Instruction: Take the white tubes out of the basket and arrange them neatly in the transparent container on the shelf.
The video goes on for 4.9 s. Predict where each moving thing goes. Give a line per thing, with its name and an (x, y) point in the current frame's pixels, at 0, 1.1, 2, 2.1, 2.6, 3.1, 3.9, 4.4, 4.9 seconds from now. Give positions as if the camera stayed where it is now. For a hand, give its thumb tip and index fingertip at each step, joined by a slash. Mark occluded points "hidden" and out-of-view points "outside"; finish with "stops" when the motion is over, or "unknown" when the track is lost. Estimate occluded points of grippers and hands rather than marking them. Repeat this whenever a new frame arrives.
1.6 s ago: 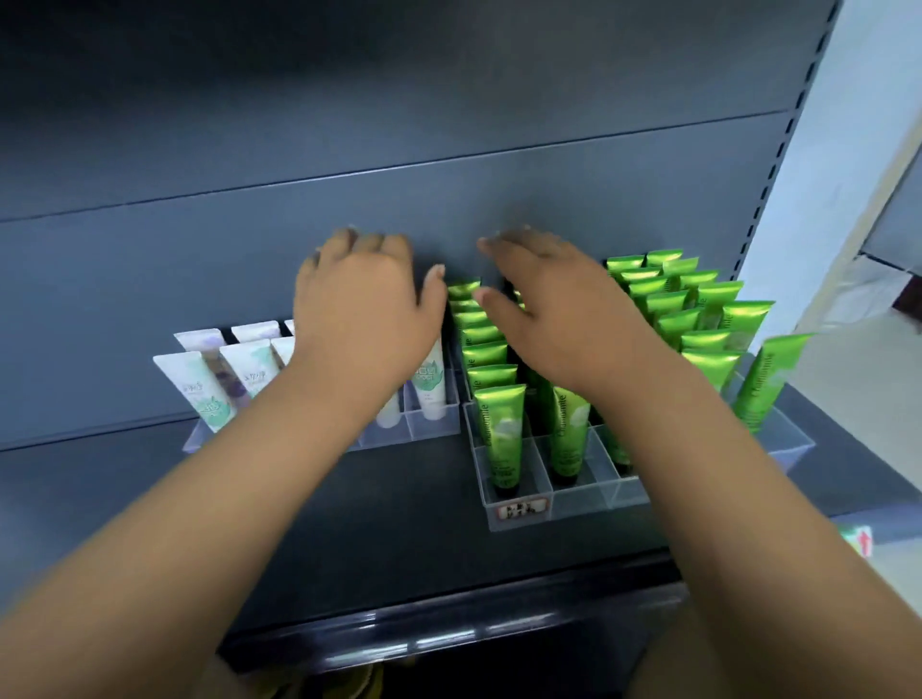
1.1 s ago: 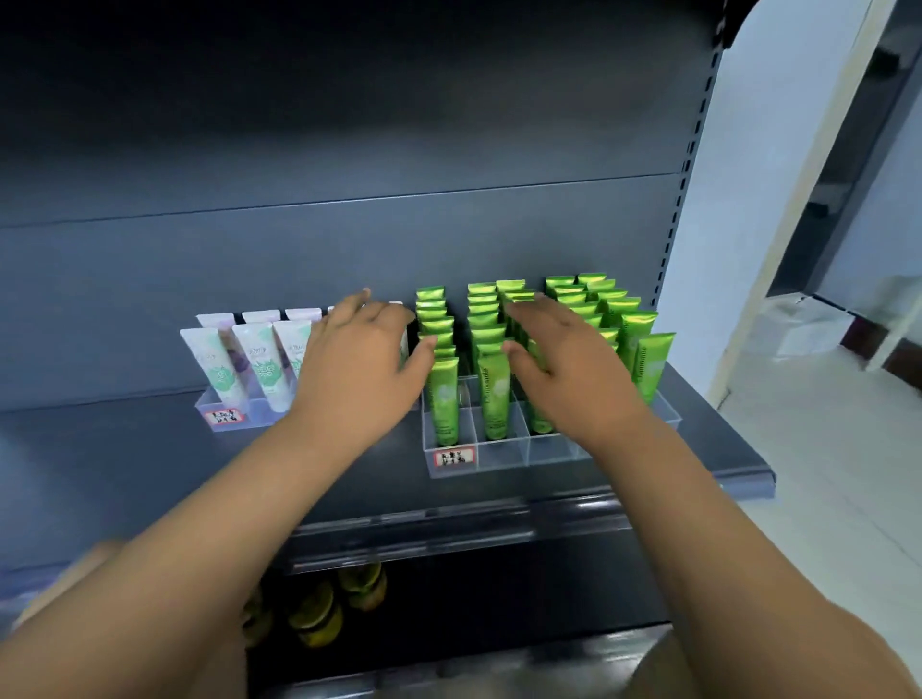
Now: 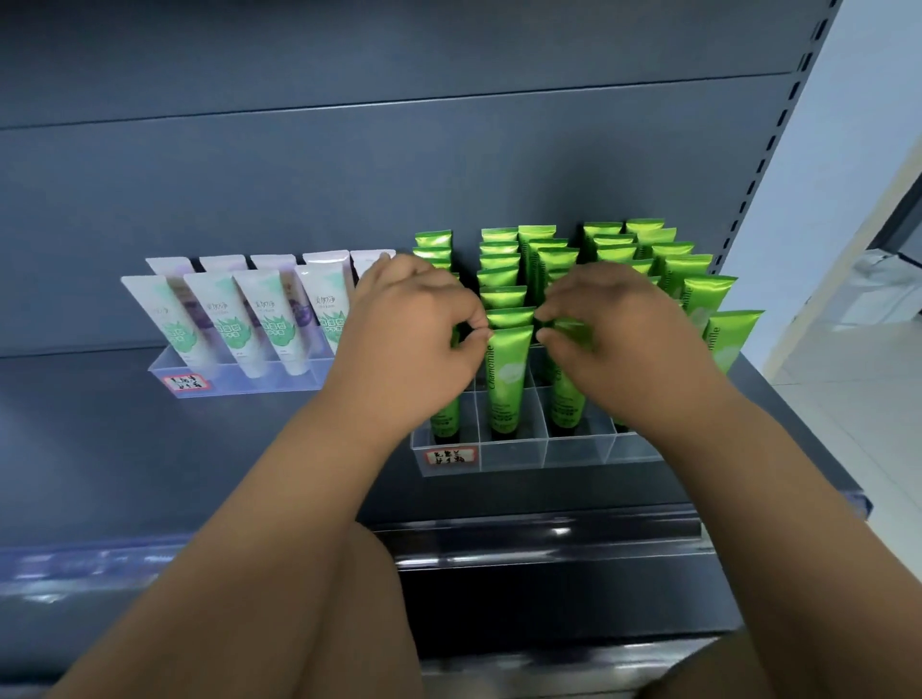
green tube with black cap: (506, 378) (507, 379) (538, 398) stops
green tube with black cap: (566, 392) (566, 392) (566, 392) (566, 392) (578, 375) (584, 375) (590, 373) stops
left hand: (478, 330)/(478, 332) (473, 335)/(483, 336) (488, 328)/(491, 314) (496, 323)/(499, 307) (570, 331)/(566, 317) (570, 320)/(572, 324) (573, 321)/(577, 327) (586, 322)/(589, 322) (565, 292)/(568, 291)
right hand: (553, 333)/(549, 318) (549, 323)/(544, 334) (572, 308)/(553, 290) (600, 294)/(576, 271) (632, 318)/(611, 321) (632, 314)/(613, 321) (641, 310)/(621, 318) (637, 303)/(618, 311) (636, 277)/(617, 278)

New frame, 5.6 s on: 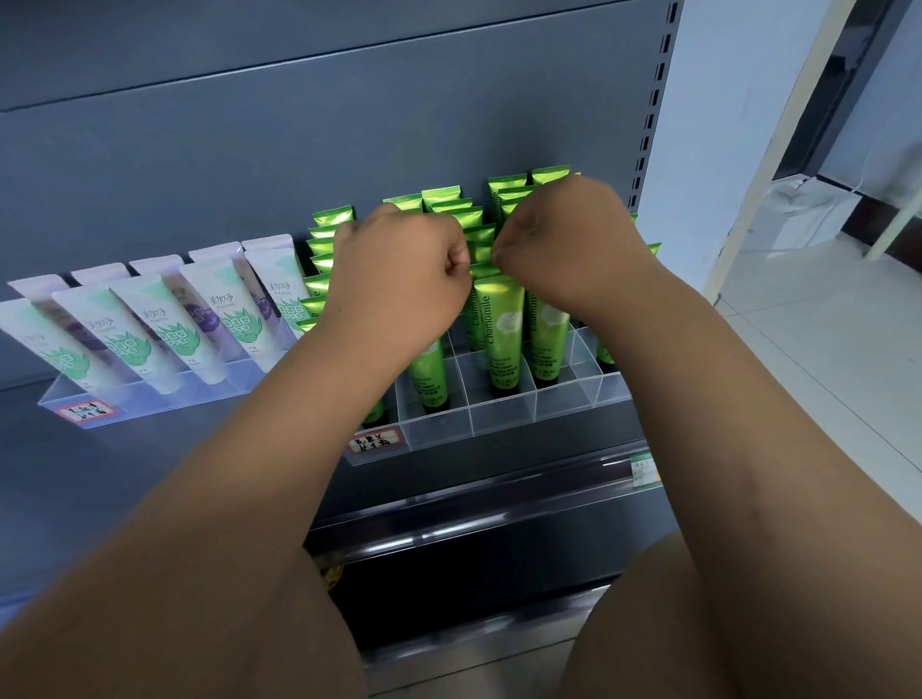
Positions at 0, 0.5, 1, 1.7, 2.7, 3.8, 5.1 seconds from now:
left hand: (453, 259)/(460, 266) (451, 261)/(457, 269) (451, 263)/(459, 271) (457, 261)/(465, 269) (438, 231)/(464, 227) (450, 240)/(475, 234) (452, 222)/(465, 229)
right hand: (515, 234)/(510, 248) (522, 233)/(516, 245) (519, 234)/(508, 246) (525, 230)/(513, 246) (511, 213)/(503, 224) (510, 220)/(498, 226) (503, 199)/(494, 204)

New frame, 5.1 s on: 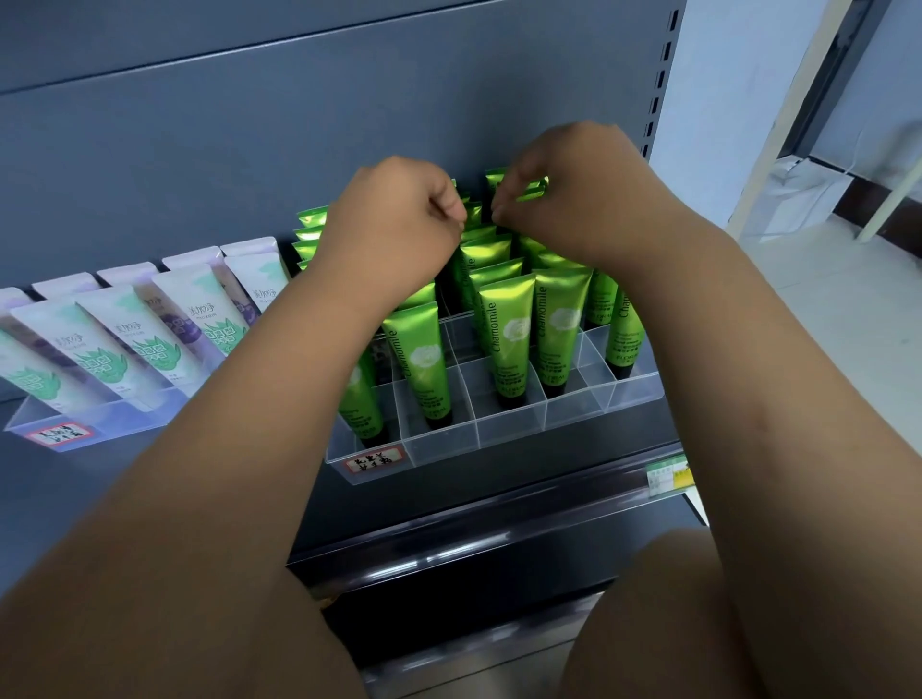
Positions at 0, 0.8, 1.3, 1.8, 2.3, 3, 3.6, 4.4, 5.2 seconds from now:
left hand: (451, 221)/(467, 229) (439, 193)/(448, 197) (428, 211)/(434, 219) (439, 211)/(441, 216) (433, 183)/(440, 192) (441, 210)/(445, 214) (443, 202)/(446, 207) (429, 196)/(435, 206) (437, 185)/(447, 183)
right hand: (506, 196)/(496, 201) (484, 184)/(477, 181) (483, 186)/(481, 193) (476, 173)/(484, 182) (486, 174)/(489, 183) (475, 192)/(474, 198) (486, 183)/(486, 185) (470, 176)/(474, 179) (477, 166)/(493, 163)

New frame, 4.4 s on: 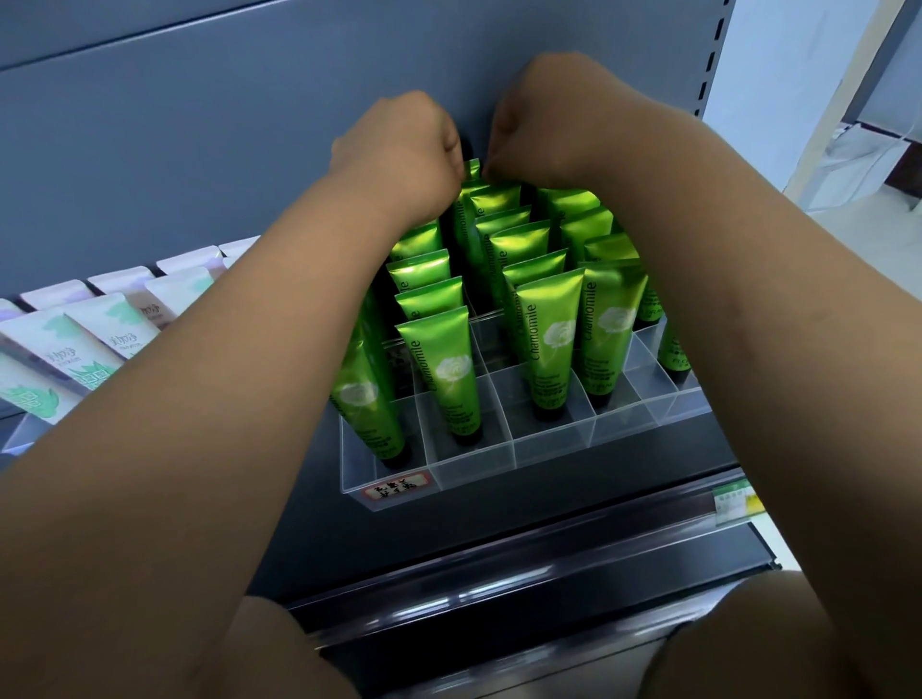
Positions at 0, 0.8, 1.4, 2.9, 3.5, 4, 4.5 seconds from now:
green tube with black cap: (473, 168) (473, 168) (473, 168) (473, 168) (473, 168) (462, 193) (476, 173)
left hand: (452, 179)/(458, 190) (460, 165)/(470, 163) (456, 164)/(467, 163) (457, 163)/(465, 165) (444, 145)/(441, 129) (452, 158)/(447, 139) (461, 149)/(458, 133)
right hand: (498, 153)/(501, 156) (505, 141)/(523, 137) (509, 145)/(511, 135) (525, 140)/(516, 146) (491, 130)/(481, 129) (484, 147)/(484, 134) (495, 137)/(494, 123)

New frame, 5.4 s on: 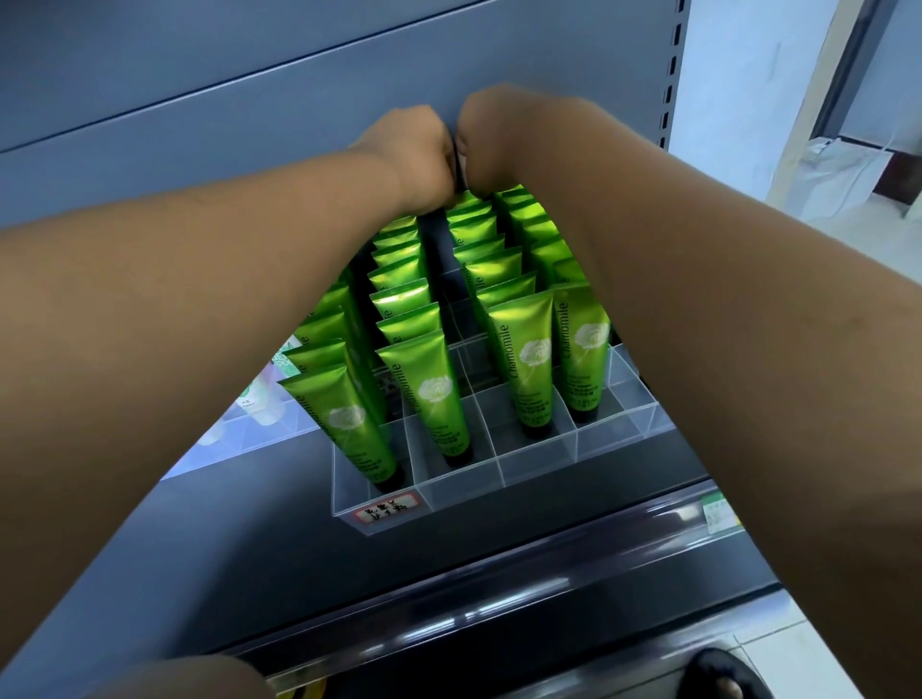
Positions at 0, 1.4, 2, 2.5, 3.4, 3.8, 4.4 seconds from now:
green tube with black cap: (583, 346) (583, 346) (583, 346) (595, 347) (635, 347) (645, 352) (688, 335)
left hand: (445, 184)/(438, 183) (567, 224)/(544, 200) (564, 265)/(554, 230) (578, 277)/(574, 285) (596, 288)/(593, 279) (602, 284)/(598, 270) (545, 229)/(566, 231)
right hand: (481, 170)/(489, 166) (650, 194)/(623, 194) (641, 269)/(609, 265) (628, 265)/(610, 273) (666, 248)/(631, 261) (654, 260)/(613, 248) (597, 200)/(599, 209)

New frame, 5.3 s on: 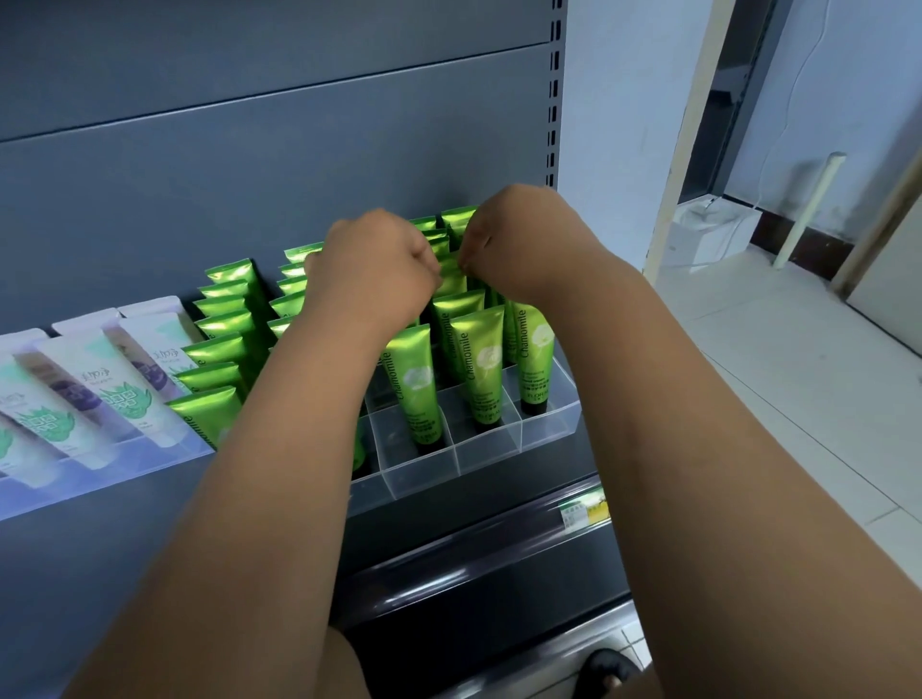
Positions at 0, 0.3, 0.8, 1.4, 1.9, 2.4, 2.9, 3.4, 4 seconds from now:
left hand: (431, 274)/(438, 281) (437, 272)/(447, 282) (440, 271)/(446, 281) (440, 270)/(438, 270) (506, 253)/(505, 266) (522, 291)/(522, 295) (514, 289)/(515, 297) (527, 293)/(526, 296) (524, 292)/(525, 293)
right hand: (482, 246)/(467, 258) (488, 242)/(475, 257) (482, 257)/(484, 265) (499, 241)/(497, 245) (538, 231)/(516, 235) (568, 282)/(533, 282) (568, 279)/(535, 280) (577, 289)/(536, 283) (565, 291)/(523, 285)

